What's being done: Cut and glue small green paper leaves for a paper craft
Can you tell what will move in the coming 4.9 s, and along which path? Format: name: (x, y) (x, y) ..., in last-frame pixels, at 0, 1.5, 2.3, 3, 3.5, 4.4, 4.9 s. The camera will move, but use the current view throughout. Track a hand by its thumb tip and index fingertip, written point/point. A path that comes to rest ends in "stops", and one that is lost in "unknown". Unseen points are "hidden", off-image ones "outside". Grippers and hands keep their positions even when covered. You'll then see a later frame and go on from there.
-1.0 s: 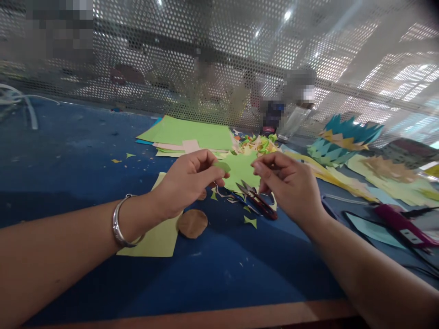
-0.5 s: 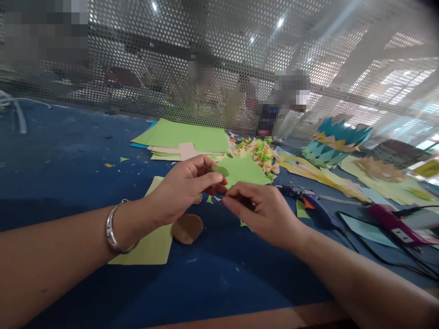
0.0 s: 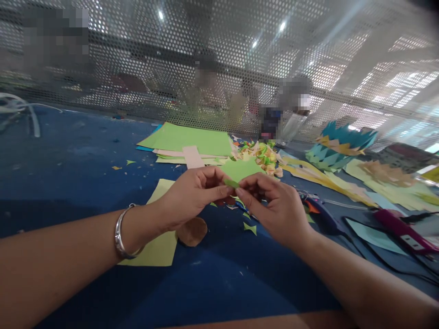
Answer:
small green paper leaf piece: (231, 183) (231, 188) (234, 187) (231, 182) (233, 183) (235, 185) (239, 190)
left hand: (240, 189)/(233, 188) (234, 182)/(231, 184) (239, 185)/(234, 185) (240, 189)/(234, 184) (241, 190)/(234, 185) (239, 193)/(235, 185) (240, 195)/(239, 190)

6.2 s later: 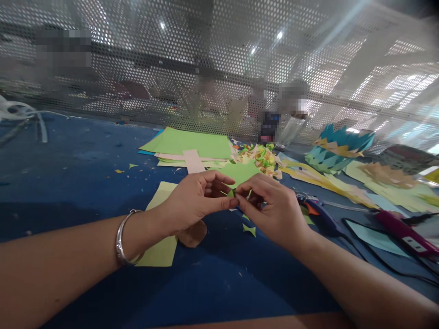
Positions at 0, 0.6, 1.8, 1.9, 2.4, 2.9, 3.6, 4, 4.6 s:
small green paper leaf piece: (232, 193) (234, 191) (227, 182) (226, 179) (223, 178) (228, 189) (231, 200) (232, 204) (233, 208)
dark blue hot glue gun: (318, 210) (318, 210) (318, 210) (310, 208) (321, 204) (337, 198) (291, 212) (292, 222) (291, 227)
left hand: (241, 203)/(238, 187) (237, 198)/(235, 182) (224, 179)/(220, 172) (222, 177)/(218, 170) (219, 177)/(213, 172) (224, 185)/(217, 178) (227, 199)/(224, 189) (226, 203)/(228, 196) (229, 206)/(230, 204)
right hand: (241, 196)/(239, 200) (242, 195)/(241, 198) (307, 204)/(312, 205) (321, 212)/(327, 211) (330, 207)/(335, 215) (348, 195)/(339, 210) (291, 223)/(301, 248) (286, 233)/(298, 255) (285, 235)/(292, 250)

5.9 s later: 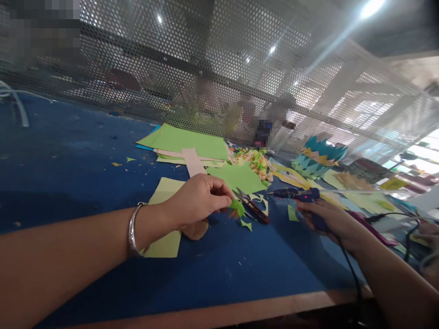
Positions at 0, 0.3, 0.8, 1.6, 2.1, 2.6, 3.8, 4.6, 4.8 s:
small green paper leaf piece: (237, 207) (237, 202) (237, 194) (236, 195) (236, 197) (230, 205) (216, 195) stops
red-handled thread snips: (253, 207) (253, 207) (253, 207) (253, 207) (253, 207) (253, 207) (261, 201) (273, 180) (274, 178)
left hand: (234, 202)/(234, 205) (234, 198)/(234, 200) (233, 192)/(232, 192) (236, 191)/(230, 199) (237, 204)/(232, 204) (228, 203)/(220, 206) (192, 157)/(196, 145) (200, 170)/(182, 157) (199, 165)/(186, 155)
right hand: (296, 201)/(307, 217) (298, 198)/(311, 217) (241, 205)/(248, 212) (243, 194)/(244, 206) (239, 196)/(241, 208) (248, 187)/(246, 194) (260, 194)/(265, 200) (274, 175)/(278, 180) (274, 174)/(276, 177)

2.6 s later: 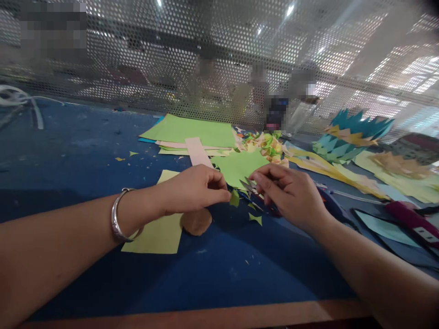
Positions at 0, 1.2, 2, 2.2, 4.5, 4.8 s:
small green paper leaf piece: (234, 197) (217, 187) (217, 187) (217, 187) hidden hidden
red-handled thread snips: (261, 196) (270, 191) (284, 168) (284, 166) (255, 170) (251, 175)
pale pink paper strip: (199, 154) (199, 154) (199, 161) (201, 161) (239, 135) (229, 147)
large brown cardboard disc: (196, 221) (196, 221) (196, 221) (196, 221) (236, 168) (231, 173)
left hand: (231, 196)/(221, 199) (189, 146)/(191, 132) (203, 159)/(185, 146) (202, 154)/(189, 145) (234, 146)/(241, 150) (228, 152)/(236, 159)
right hand: (254, 177)/(253, 184) (270, 183)/(276, 191) (286, 160)/(291, 167) (287, 159)/(289, 163) (239, 183)/(246, 160) (234, 190)/(238, 166)

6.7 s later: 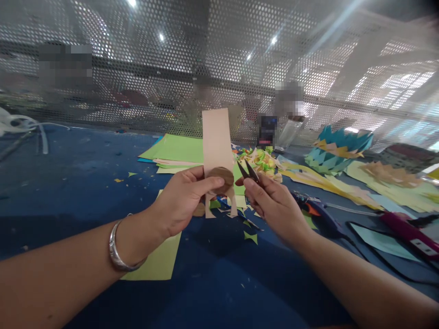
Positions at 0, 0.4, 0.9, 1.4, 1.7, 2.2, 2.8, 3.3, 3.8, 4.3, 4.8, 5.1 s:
red-handled thread snips: (250, 175) (242, 181) (244, 177) (243, 181) (243, 181) (243, 181) (241, 181) stops
pale pink paper strip: (217, 155) (221, 169) (221, 158) (226, 162) (227, 159) (227, 161) (230, 160) (233, 160) (238, 161) (254, 155) (254, 161) (264, 161)
large brown cardboard disc: (220, 180) (226, 184) (224, 177) (228, 184) (228, 184) (228, 184) (225, 184) stops
left hand: (229, 180)/(229, 176) (234, 184)/(236, 179) (231, 178)/(233, 171) (236, 183)/(237, 179) (236, 184)/(237, 181) (236, 185)/(238, 180) (233, 185)/(236, 181) (234, 187)/(237, 183) (234, 188)/(238, 183) (235, 190)/(240, 185) (236, 194)/(236, 190) (232, 191)/(232, 187)
right hand: (246, 179)/(239, 188) (245, 181)/(250, 201) (247, 178)/(248, 200) (246, 181)/(251, 204) stops

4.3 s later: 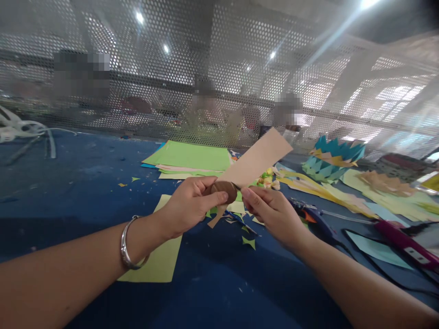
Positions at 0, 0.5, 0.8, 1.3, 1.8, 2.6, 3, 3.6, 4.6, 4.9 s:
pale pink paper strip: (252, 164) (253, 169) (262, 170) (266, 174) (247, 176) (249, 178) (247, 180) hidden (235, 225) (235, 225)
large brown cardboard disc: (224, 192) (224, 194) (223, 192) (223, 192) (224, 195) (225, 195) (225, 194) (226, 195) (231, 194) (231, 197)
left hand: (235, 196)/(240, 192) (236, 199)/(236, 196) (232, 197)/(232, 194) (232, 199)/(234, 194) (232, 200)/(233, 196) (235, 200)/(226, 205) (237, 200)/(224, 206) (235, 201)/(237, 203) (239, 198)/(241, 193) (241, 201)/(240, 200)

